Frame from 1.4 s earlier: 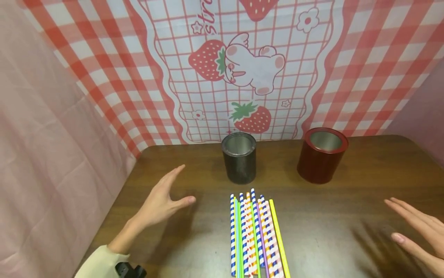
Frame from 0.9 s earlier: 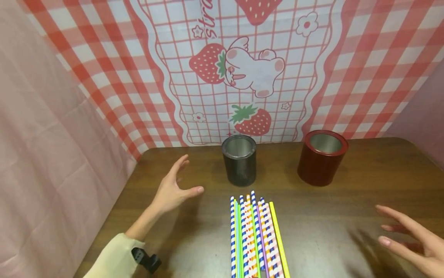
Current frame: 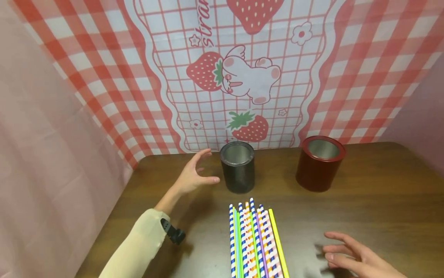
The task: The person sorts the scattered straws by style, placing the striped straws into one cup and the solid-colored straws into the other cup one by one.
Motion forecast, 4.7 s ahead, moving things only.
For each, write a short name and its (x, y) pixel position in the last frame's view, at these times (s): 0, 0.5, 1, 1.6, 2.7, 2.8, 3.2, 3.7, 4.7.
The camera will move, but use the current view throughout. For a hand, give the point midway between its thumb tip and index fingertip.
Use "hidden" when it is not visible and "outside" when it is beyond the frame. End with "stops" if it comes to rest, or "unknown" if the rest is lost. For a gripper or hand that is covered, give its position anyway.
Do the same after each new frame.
thick yellow straw: (280, 249) (280, 249) (280, 249) (280, 249) (284, 244) (284, 244) (288, 245) (289, 233) (270, 157)
left hand: (219, 164) (226, 160) (235, 155) (243, 152) stops
right hand: (331, 243) (309, 244) (288, 238) (281, 230) (280, 226) (280, 227) (281, 229) (283, 216) (272, 133)

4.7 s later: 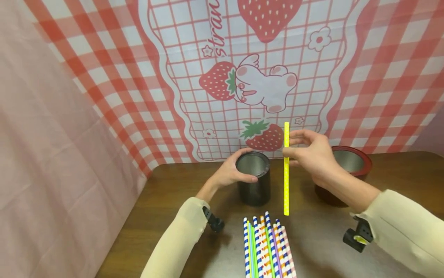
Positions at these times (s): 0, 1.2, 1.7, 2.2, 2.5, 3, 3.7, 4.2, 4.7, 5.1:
thick yellow straw: (287, 168) (258, 143) (251, 158) (248, 165) (252, 166) stops
right hand: (288, 143) (263, 127) (252, 144) (249, 149) (251, 147) (257, 147) (270, 174) (284, 207) (290, 229) (289, 235)

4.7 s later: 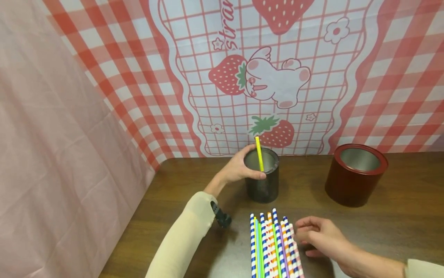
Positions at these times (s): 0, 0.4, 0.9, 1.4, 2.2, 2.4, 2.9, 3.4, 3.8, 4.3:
pink and white striped straw: (299, 261) (299, 261) (299, 261) (304, 264) (306, 252) (303, 243) (295, 206) (287, 157) (285, 135) (283, 140)
right hand: (299, 228) (298, 234) (297, 235) (299, 237) (303, 223) (301, 212) (298, 169) (303, 126) (305, 113) (301, 116)

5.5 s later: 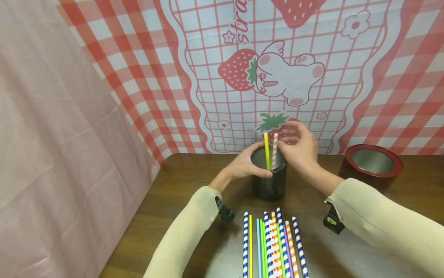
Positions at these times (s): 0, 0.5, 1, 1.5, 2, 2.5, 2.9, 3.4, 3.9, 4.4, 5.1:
blue and white striped straw: (302, 255) (302, 255) (302, 255) (302, 255) (302, 255) (302, 255) (302, 255) (304, 258) (307, 256) (309, 252) (301, 204)
right hand: (285, 133) (292, 138) (300, 150) (303, 177) (301, 201) (302, 214) (298, 223) (299, 228) (301, 227) (304, 221) (304, 165)

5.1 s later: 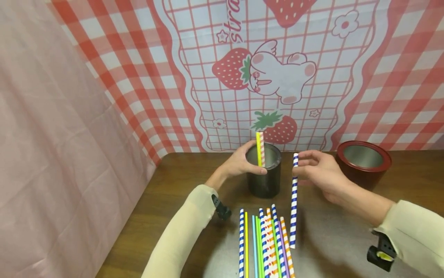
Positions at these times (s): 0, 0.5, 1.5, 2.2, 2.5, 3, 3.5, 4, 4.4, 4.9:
blue and white striped straw: (294, 200) (291, 169) (295, 132) (286, 139) (281, 142) (276, 149) (274, 152) (272, 155) (272, 155) (265, 157)
right hand: (297, 162) (301, 135) (316, 110) (304, 116) (296, 120) (288, 127) (283, 131) (281, 134) stops

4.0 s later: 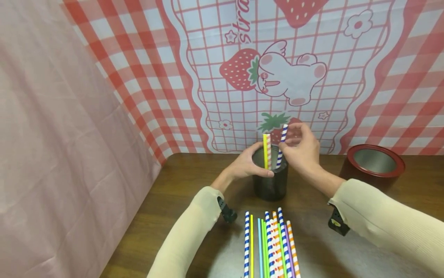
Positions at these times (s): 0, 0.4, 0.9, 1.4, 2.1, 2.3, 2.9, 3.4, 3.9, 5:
right hand: (289, 136) (288, 137) (290, 138) (293, 149) (294, 179) (294, 189) (295, 215) (297, 222) (296, 233) (299, 235)

